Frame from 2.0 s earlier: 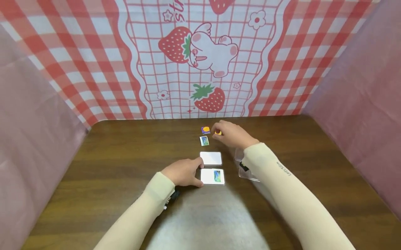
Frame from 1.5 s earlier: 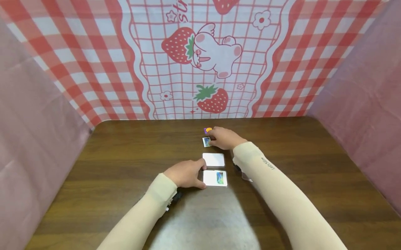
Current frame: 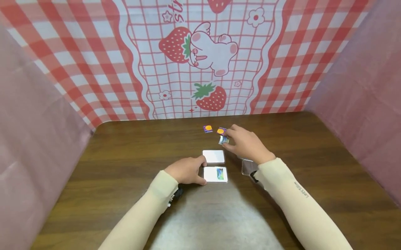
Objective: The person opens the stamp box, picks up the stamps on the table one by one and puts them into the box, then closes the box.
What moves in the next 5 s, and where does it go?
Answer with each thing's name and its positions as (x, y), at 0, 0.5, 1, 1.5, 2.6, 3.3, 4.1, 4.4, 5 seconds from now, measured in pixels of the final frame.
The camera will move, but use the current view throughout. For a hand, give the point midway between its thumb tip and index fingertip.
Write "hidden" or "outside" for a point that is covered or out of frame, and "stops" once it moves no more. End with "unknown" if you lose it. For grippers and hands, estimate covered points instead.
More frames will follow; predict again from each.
green and blue stamp: (224, 140) (225, 145) (225, 148) (222, 150) (214, 168) (212, 172) (209, 172) (208, 173) (211, 177)
right hand: (227, 142) (227, 147) (227, 150) (224, 152) (216, 168) (212, 173) (213, 172) (212, 170) (220, 162)

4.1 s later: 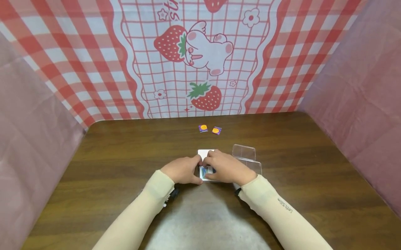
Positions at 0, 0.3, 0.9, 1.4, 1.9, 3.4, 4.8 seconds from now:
left hand: (206, 174) (206, 174) (205, 174) (206, 175) (206, 177) (205, 182) (205, 156)
right hand: (208, 172) (208, 169) (216, 161) (222, 154) (225, 152) (227, 152) (232, 150)

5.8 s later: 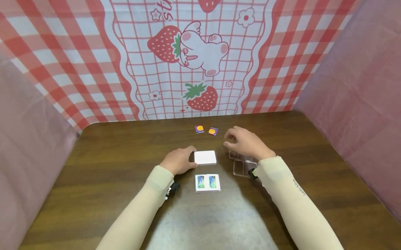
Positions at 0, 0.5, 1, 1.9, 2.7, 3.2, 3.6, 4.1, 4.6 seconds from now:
purple and orange stamp: (213, 131) (213, 131) (212, 132) (216, 136) (217, 135) (216, 140) (215, 144) (213, 155) (212, 158)
right hand: (227, 142) (221, 133) (217, 132) (220, 137) (221, 137) (219, 143) (219, 147) (217, 156) (215, 159)

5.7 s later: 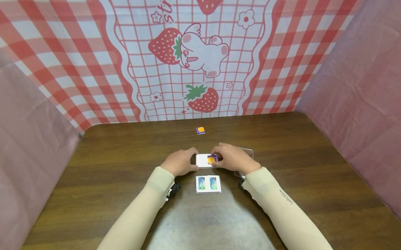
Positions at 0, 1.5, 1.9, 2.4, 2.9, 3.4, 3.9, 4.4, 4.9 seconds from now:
purple and orange stamp: (200, 130) (200, 130) (200, 130) (200, 130) (200, 130) (200, 130) (203, 135) (203, 136) (206, 138)
right hand: (215, 160) (225, 146) (225, 144) (222, 139) (214, 134) (207, 133) (208, 135) (208, 135) (211, 138)

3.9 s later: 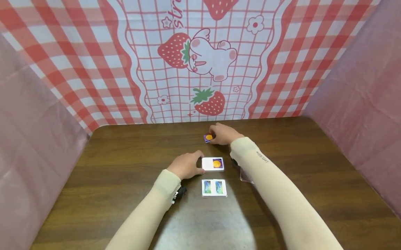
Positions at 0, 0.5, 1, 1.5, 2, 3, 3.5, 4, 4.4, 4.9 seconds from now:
purple and orange stamp: (209, 138) (209, 139) (212, 141) (217, 140) (221, 143) (218, 149) (210, 157) (208, 162) stops
right hand: (214, 138) (213, 138) (217, 141) (222, 141) (225, 145) (223, 151) (215, 159) (213, 162) stops

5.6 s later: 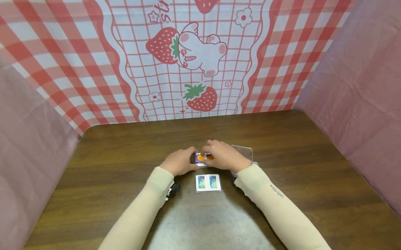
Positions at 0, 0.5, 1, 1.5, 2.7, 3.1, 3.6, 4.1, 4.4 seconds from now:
right hand: (207, 158) (226, 143) (239, 141) (242, 142) (253, 155) (251, 154) (248, 151) stops

